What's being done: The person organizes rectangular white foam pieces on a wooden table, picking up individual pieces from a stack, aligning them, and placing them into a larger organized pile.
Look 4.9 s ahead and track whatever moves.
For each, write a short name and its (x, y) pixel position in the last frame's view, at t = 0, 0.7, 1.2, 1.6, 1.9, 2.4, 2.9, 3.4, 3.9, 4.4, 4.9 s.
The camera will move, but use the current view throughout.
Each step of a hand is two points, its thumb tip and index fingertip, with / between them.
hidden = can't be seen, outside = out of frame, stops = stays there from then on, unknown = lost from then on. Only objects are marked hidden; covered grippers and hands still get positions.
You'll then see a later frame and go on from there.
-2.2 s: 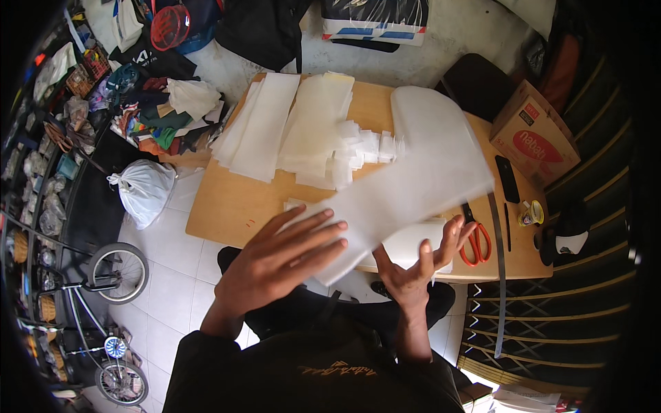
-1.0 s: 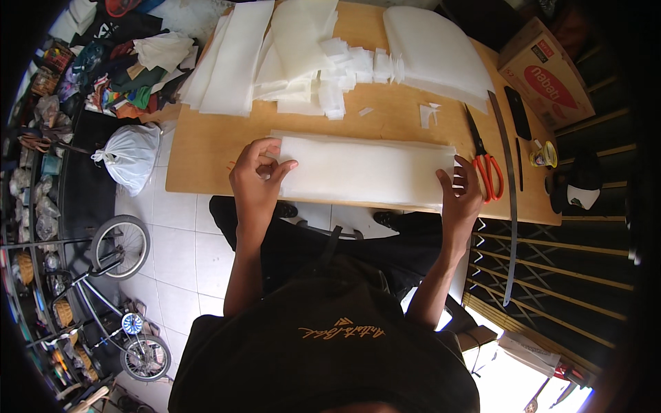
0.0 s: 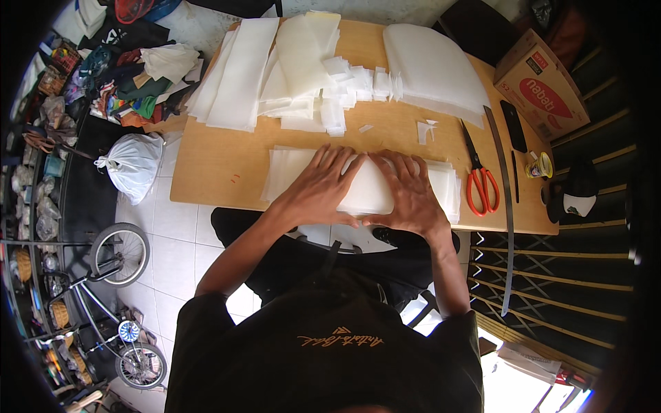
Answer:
white foam strip: (366, 186) (366, 186) (366, 186) (366, 186) (366, 186) (365, 176) (362, 170) (359, 167) (358, 130) (360, 141) (375, 144)
stack of white foam strips: (364, 188) (364, 188) (364, 188) (364, 188) (364, 188) (365, 176) (362, 164) (359, 161) (352, 133) (355, 141) (371, 141)
left hand: (354, 220)/(359, 153) (362, 218)/(358, 147) (359, 212)/(357, 153) (352, 212)/(353, 164) (356, 209)/(352, 161) (346, 188)/(337, 146) (328, 178)/(335, 144) (293, 173)/(301, 139) (295, 134)/(262, 95) (353, 166)/(344, 137) (382, 141)/(361, 118)
right hand: (364, 220)/(377, 154) (362, 220)/(379, 152) (364, 214)/(379, 151) (366, 216)/(379, 153) (370, 203)/(383, 153) (374, 192)/(384, 153) (383, 182)/(390, 154) (389, 186)/(397, 154) (380, 178)/(388, 140) (376, 190)/(383, 152) (387, 158)/(394, 140)

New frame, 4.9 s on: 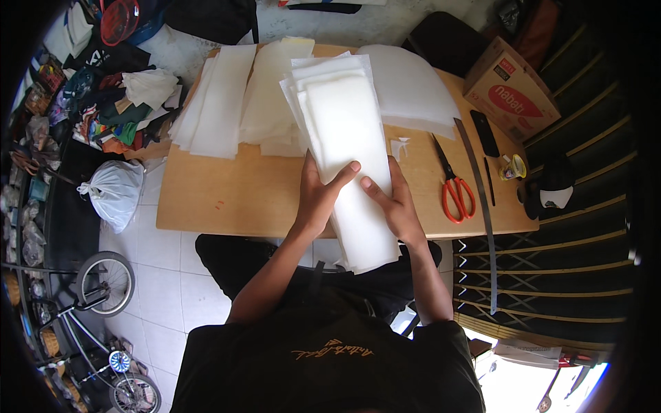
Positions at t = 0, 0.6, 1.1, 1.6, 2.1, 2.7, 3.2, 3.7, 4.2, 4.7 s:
white foam strip: (351, 165) (408, 82) (405, 90) (402, 82) stops
stack of white foam strips: (347, 163) (405, 84) (401, 91) (398, 85) stops
white foam strip: hidden hidden hidden hidden hidden hidden hidden (263, 86) (234, 94) (264, 152)
white foam strip with a yellowish end: (277, 83) (277, 83) (277, 83) (277, 83) (277, 83) (284, 71) (286, 72) (282, 73) (275, 62) (344, 90)
left hand: (358, 162)/(336, 141) (373, 222)/(369, 215) (377, 224)/(372, 219) (272, 90)/(259, 88) (277, 90)/(255, 85) (294, 91)/(264, 88) (292, 94)/(269, 85) (261, 72)/(246, 67) (222, 81)/(212, 64) (254, 188)/(239, 152)
right hand: (363, 177)/(369, 160) (401, 54)/(404, 64) (391, 63)/(412, 62) (335, 148)/(335, 156) (347, 176)/(343, 189) (342, 178)/(338, 189) (342, 177)/(337, 189) (340, 176)/(338, 189) (339, 178)/(333, 188) (289, 117)/(286, 114)

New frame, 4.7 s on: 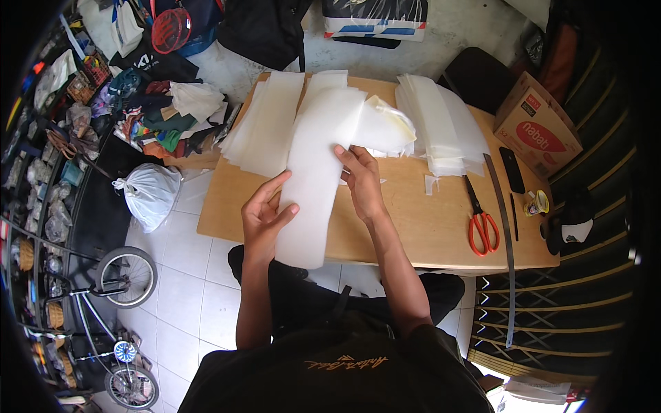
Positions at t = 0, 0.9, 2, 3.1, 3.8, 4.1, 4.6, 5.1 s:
white foam strip: (313, 176) (283, 244) (384, 236) (369, 237) stops
white foam strip: (364, 122) (323, 124) (323, 124) (342, 130) (383, 173) (452, 200) (439, 220) (451, 231)
white foam strip with a yellowish end: (386, 126) (322, 165) (322, 165) (318, 163) (368, 224) (290, 176) (274, 179) (276, 184)
left hand: (299, 207)/(288, 173) (254, 293)/(249, 265) (352, 255)/(357, 227) (330, 197)/(316, 191) (323, 271)/(318, 262) (249, 240)/(239, 230) (241, 199)/(230, 183) (392, 238)/(390, 208)
right hand: (337, 146)/(332, 143) (363, 211)/(355, 166) (429, 246)/(439, 237) (386, 219)/(401, 191) (432, 202)/(441, 190) (513, 216)/(512, 211) (491, 217)/(492, 209) (498, 224)/(507, 202)

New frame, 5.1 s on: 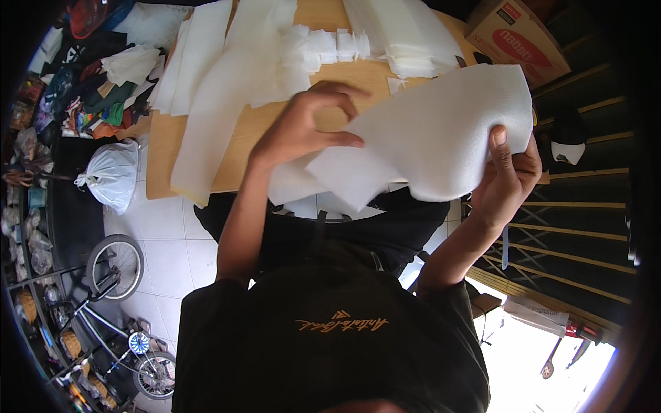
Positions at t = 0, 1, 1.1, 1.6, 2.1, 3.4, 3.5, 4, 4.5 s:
white foam strip: (429, 139) (342, 171) (344, 172) (342, 147) (331, 142) stops
white foam strip with a yellowish end: (212, 119) (212, 119) (212, 119) (212, 119) (212, 119) (212, 119) (212, 119) (197, 90) (291, 180)
left hand: (355, 153)/(348, 118) (260, 192)/(258, 207) (269, 191)/(268, 200) (290, 164)/(263, 129) (310, 184)/(301, 120) (280, 155)/(275, 124) (251, 150)/(238, 125) (190, 147)/(175, 149) (229, 202)/(221, 179)
right hand: (491, 131)/(498, 106) (416, 155)/(426, 150) (418, 155)/(426, 151) (397, 151)/(425, 130) (365, 180)/(373, 120) (387, 149)/(394, 121) (388, 149)/(395, 121) (386, 149)/(404, 116) (340, 181)/(336, 173)

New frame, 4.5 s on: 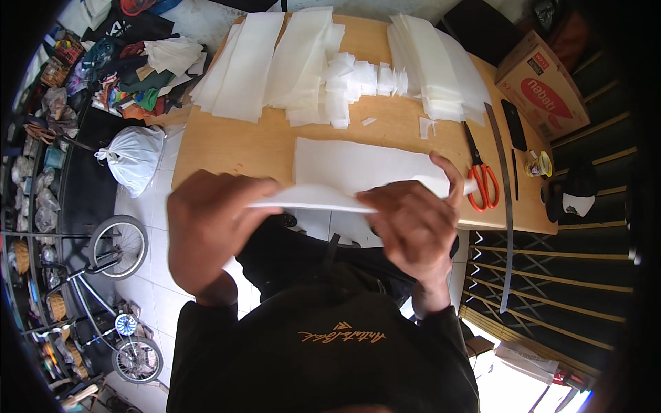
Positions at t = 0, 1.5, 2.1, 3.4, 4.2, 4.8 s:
white foam strip with a yellowish end: (325, 199) (387, 178) (386, 172) (397, 174) (426, 187) (426, 187)
white foam strip: (299, 54) (299, 54) (299, 54) (299, 54) (294, 36) (413, 157)
left hand: (263, 208)/(261, 185) (333, 171)/(313, 147) (317, 158)/(298, 135) (323, 172)/(311, 155) (270, 67)/(273, 47) (269, 192)/(298, 172)
right hand: (369, 207)/(367, 200) (455, 179)/(463, 175) (460, 185)/(472, 177) (337, 192)/(337, 152) (396, 181)/(405, 160) (439, 201)/(525, 146)

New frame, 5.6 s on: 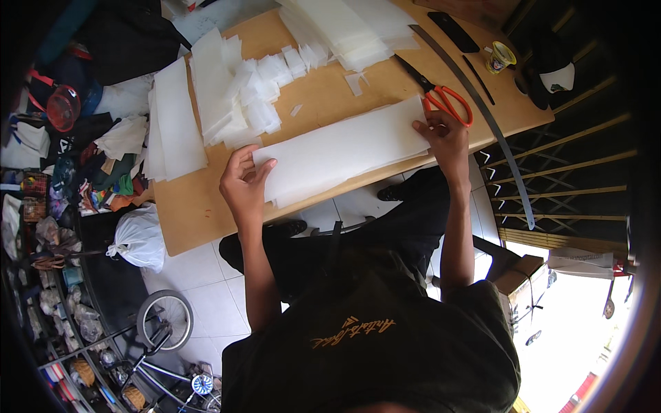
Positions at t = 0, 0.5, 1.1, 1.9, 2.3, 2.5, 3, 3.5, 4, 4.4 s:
white foam strip: (215, 81) (215, 81) (215, 81) (215, 81) (201, 75) (167, 88) (287, 140) (346, 194) (341, 151) (334, 153)
left hand: (274, 163)/(257, 148) (249, 136)/(233, 132) (239, 88)/(206, 100) (240, 87)/(207, 97) (216, 81)/(197, 87) (181, 84)/(170, 86) (268, 167)/(259, 153) (279, 214)/(268, 195) (273, 161)/(258, 152) (349, 169)/(310, 129)
right hand: (417, 125)/(425, 118) (348, 133)/(360, 101) (321, 146)/(329, 112) (321, 144)/(329, 112) (325, 145)/(331, 111) (329, 141)/(335, 102) (326, 66)/(305, 64) (434, 157)/(436, 154) (417, 124)/(423, 119) (363, 128)/(367, 100)

